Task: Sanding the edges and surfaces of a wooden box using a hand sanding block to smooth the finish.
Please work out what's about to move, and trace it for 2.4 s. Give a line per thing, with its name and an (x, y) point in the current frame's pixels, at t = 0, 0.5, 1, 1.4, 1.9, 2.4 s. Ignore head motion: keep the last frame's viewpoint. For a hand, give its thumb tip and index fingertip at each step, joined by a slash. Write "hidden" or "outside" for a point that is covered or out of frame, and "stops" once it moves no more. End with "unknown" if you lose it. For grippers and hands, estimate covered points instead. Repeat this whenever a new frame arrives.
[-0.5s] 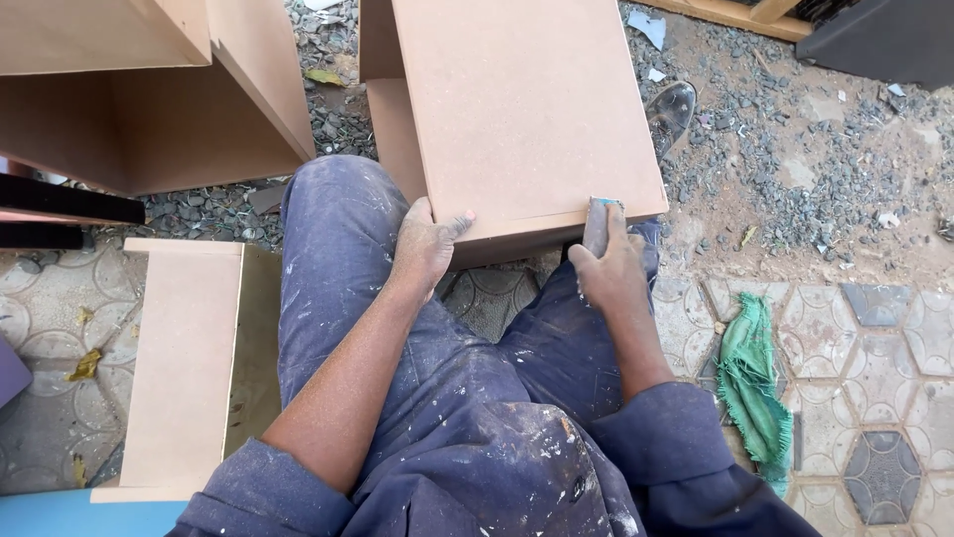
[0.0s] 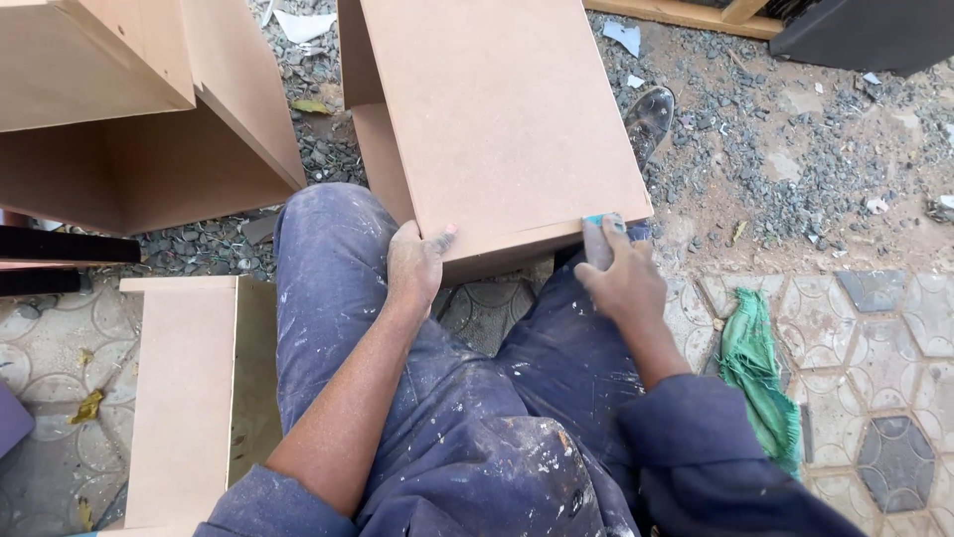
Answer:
gray and teal sanding block: (599, 242) (584, 242) (536, 250) (494, 275) (491, 272) (490, 264)
right hand: (581, 273)/(605, 224) (564, 273)/(585, 226) (521, 290)/(540, 225) (479, 320)/(495, 244) (475, 317)/(496, 242) (455, 300)/(508, 231)

